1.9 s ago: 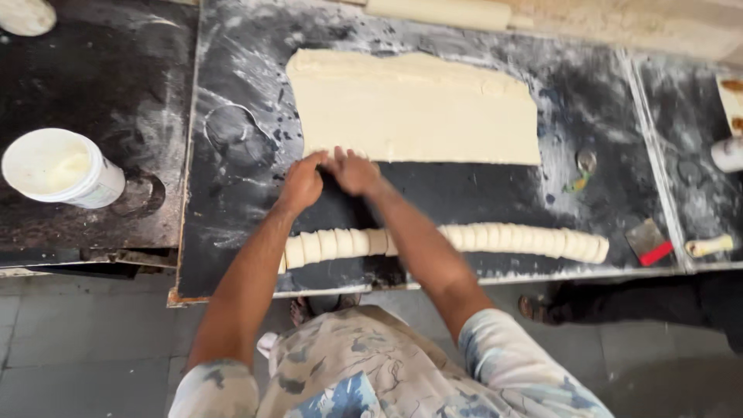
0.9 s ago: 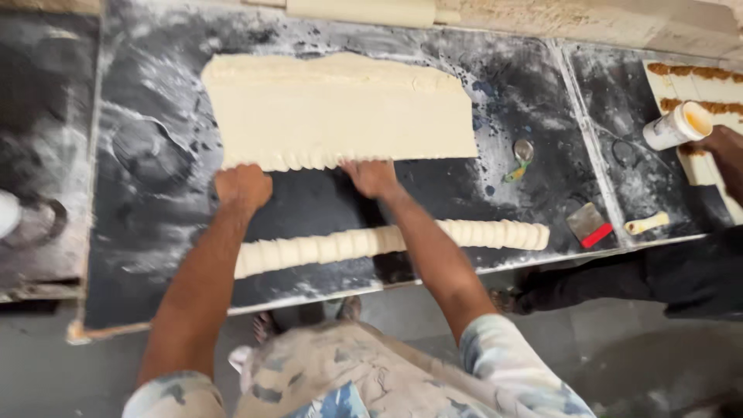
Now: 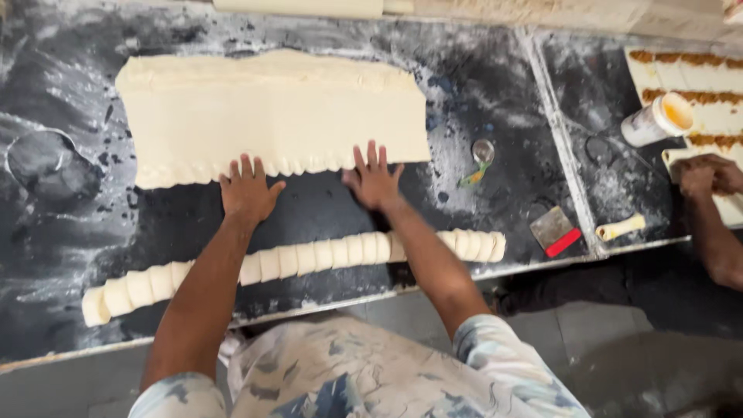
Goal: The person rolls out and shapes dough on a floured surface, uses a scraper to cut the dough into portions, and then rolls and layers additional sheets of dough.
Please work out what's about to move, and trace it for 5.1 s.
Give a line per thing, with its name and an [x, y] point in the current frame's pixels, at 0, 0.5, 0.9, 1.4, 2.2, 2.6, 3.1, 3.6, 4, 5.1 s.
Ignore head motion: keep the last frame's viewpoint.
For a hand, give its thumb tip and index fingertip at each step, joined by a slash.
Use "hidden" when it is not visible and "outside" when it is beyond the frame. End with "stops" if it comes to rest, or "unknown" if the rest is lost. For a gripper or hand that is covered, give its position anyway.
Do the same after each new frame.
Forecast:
large dough sheet / uncut roll: [276, 118] [275, 119] [279, 127] [279, 116] [257, 112] [256, 107] [260, 117] [275, 127] [276, 127] [266, 133]
left hand: [282, 185]/[255, 159] [282, 185]/[256, 160] [284, 189]/[260, 163] [248, 184]/[237, 163] [140, 200]/[149, 186] [129, 166]/[129, 152] [128, 113]/[119, 92] [164, 130]/[149, 97] [164, 126]/[148, 96] [189, 125]/[169, 93]
right hand: [343, 171]/[356, 155] [380, 170]/[393, 156] [408, 166]/[417, 160] [370, 171]/[392, 153] [168, 215]/[179, 177] [148, 89]/[144, 86] [146, 102]/[144, 90] [171, 106]/[170, 100] [194, 110]/[195, 107] [233, 83]/[232, 84]

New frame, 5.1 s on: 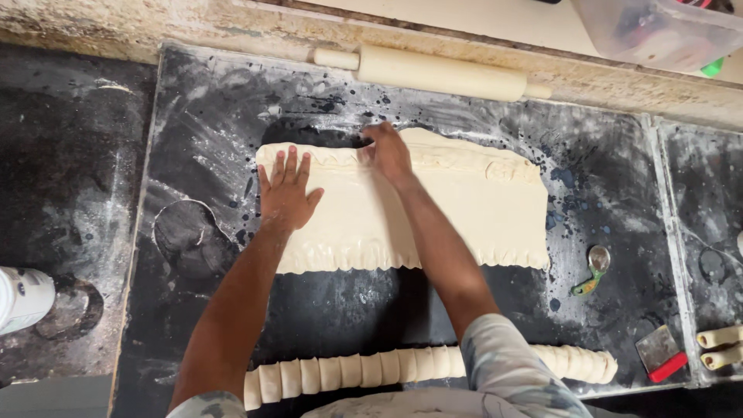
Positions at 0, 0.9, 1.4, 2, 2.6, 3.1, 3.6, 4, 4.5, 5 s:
large dough sheet / uncut roll: [395, 209] [401, 212] [405, 210] [413, 229] [387, 211] stops
left hand: [321, 191]/[306, 155] [322, 184]/[303, 154] [328, 185]/[308, 153] [433, 201]/[427, 169] [453, 201]/[443, 164] [463, 202]/[454, 167] [466, 207]/[460, 171] [466, 208]/[461, 170] [467, 208]/[461, 169] [466, 197]/[455, 172]
right hand: [368, 150]/[367, 150] [403, 162]/[402, 156] [430, 149]/[425, 152] [440, 156]/[440, 154] [457, 177]/[461, 167] [477, 189]/[480, 183] [490, 184]/[493, 185] [503, 189]/[504, 187] [519, 191]/[519, 188] [533, 194]/[530, 191]

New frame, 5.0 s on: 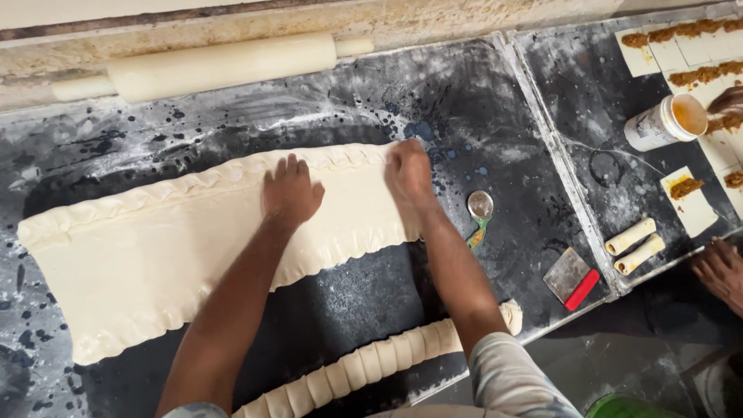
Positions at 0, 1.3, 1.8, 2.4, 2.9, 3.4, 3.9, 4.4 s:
large dough sheet / uncut roll: [230, 238] [222, 240] [251, 243] [262, 239] [257, 241] [252, 242] [260, 232] [252, 240]
left hand: [320, 185]/[301, 161] [331, 190]/[333, 160] [300, 182]/[296, 143] [260, 185]/[263, 164] [249, 187]/[241, 155] [226, 208]/[239, 184] [97, 215]/[97, 188] [124, 224]/[101, 189]
right hand: [393, 157]/[389, 154] [341, 197]/[343, 164] [347, 211]/[350, 178] [280, 189]/[273, 163] [273, 195]/[266, 168] [272, 196]/[266, 177] [169, 199]/[151, 171] [145, 218]/[128, 188]

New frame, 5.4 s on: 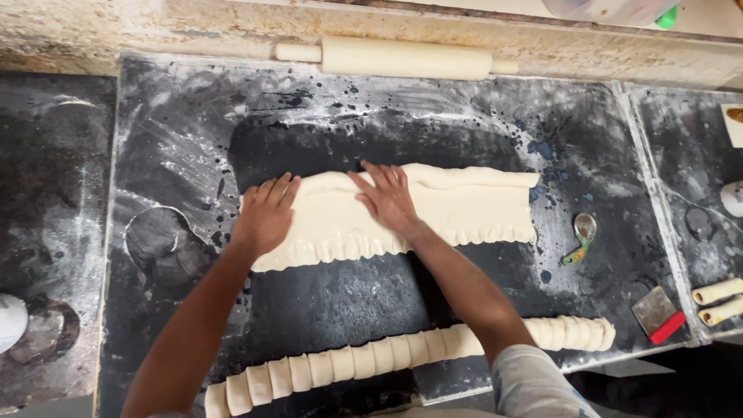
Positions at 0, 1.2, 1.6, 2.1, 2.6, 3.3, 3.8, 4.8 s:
large dough sheet / uncut roll: [371, 215] [395, 224] [402, 222] [403, 221] [401, 225] [396, 235] [412, 244] [396, 240]
left hand: [282, 209]/[294, 178] [328, 219]/[341, 192] [395, 216]/[397, 178] [374, 216]/[386, 188] [435, 231]/[458, 204] [435, 235]/[430, 212] [407, 239]/[411, 202] [301, 265]/[304, 239]
right hand: [356, 193]/[350, 170] [430, 206]/[431, 179] [462, 211]/[470, 181] [487, 222]/[494, 195] [492, 240]/[500, 212] [453, 231]/[458, 205] [440, 256]/[450, 224] [331, 261]/[328, 224]

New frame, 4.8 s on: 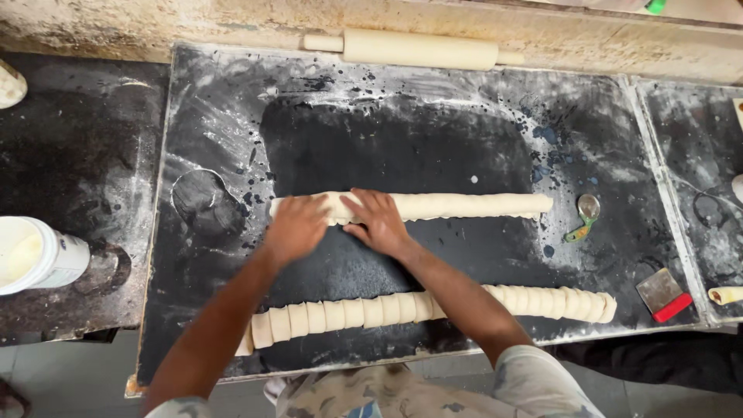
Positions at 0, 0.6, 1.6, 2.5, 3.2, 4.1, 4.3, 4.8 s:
large dough sheet / uncut roll: [409, 207] [413, 210] [405, 231] [401, 210] [410, 211] [409, 231] [406, 233] [420, 270]
left hand: [320, 225]/[324, 203] [311, 208]/[326, 185] [385, 251]/[388, 218] [340, 217]/[332, 189] [362, 208]/[347, 174] [350, 209]/[326, 175] [352, 212]/[340, 178] [316, 257]/[310, 237]
right hand: [348, 226]/[346, 189] [360, 206]/[337, 188] [414, 248]/[417, 215] [463, 221]/[473, 196] [418, 214]/[440, 180] [383, 217]/[404, 187] [388, 219]/[398, 189] [415, 281]/[420, 261]

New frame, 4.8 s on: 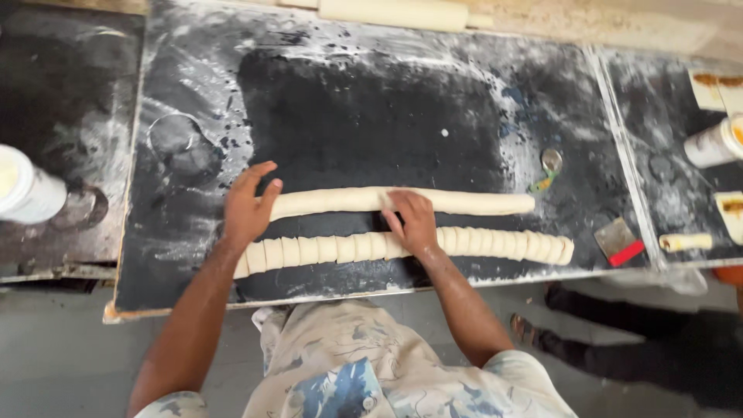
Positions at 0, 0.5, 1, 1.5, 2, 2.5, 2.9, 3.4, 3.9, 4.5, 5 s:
row of sliced dough pieces: [311, 251] [281, 254] [289, 242] [258, 88] [279, 91] stops
row of sliced dough pieces: [455, 240] [455, 240] [455, 240] [455, 240] [455, 240] [452, 237] [448, 235] [448, 236] [353, 172] [283, 117] [283, 117]
short row of sliced dough pieces: [548, 248] [548, 248] [548, 248] [548, 248] [548, 248] [548, 248] [548, 248] [548, 248] [548, 248] [548, 248] [514, 238]
left hand: [283, 186]/[278, 169] [276, 282]/[259, 235] [281, 256]/[271, 229] [233, 90]/[204, 41] [298, 267]/[280, 226] [425, 259]/[425, 218] [419, 253]/[421, 228] [430, 259]/[430, 230] [332, 203]/[332, 166] [367, 206]/[372, 173] [499, 260]/[507, 222]
right hand: [380, 215]/[385, 196] [323, 280]/[323, 235] [318, 254]/[318, 227] [295, 101]/[308, 57] [427, 223]/[440, 205] [458, 254]/[469, 217] [459, 249]/[465, 226] [458, 251]/[462, 220] [371, 193]/[378, 151] [448, 228]/[463, 205] [523, 262]/[529, 226]

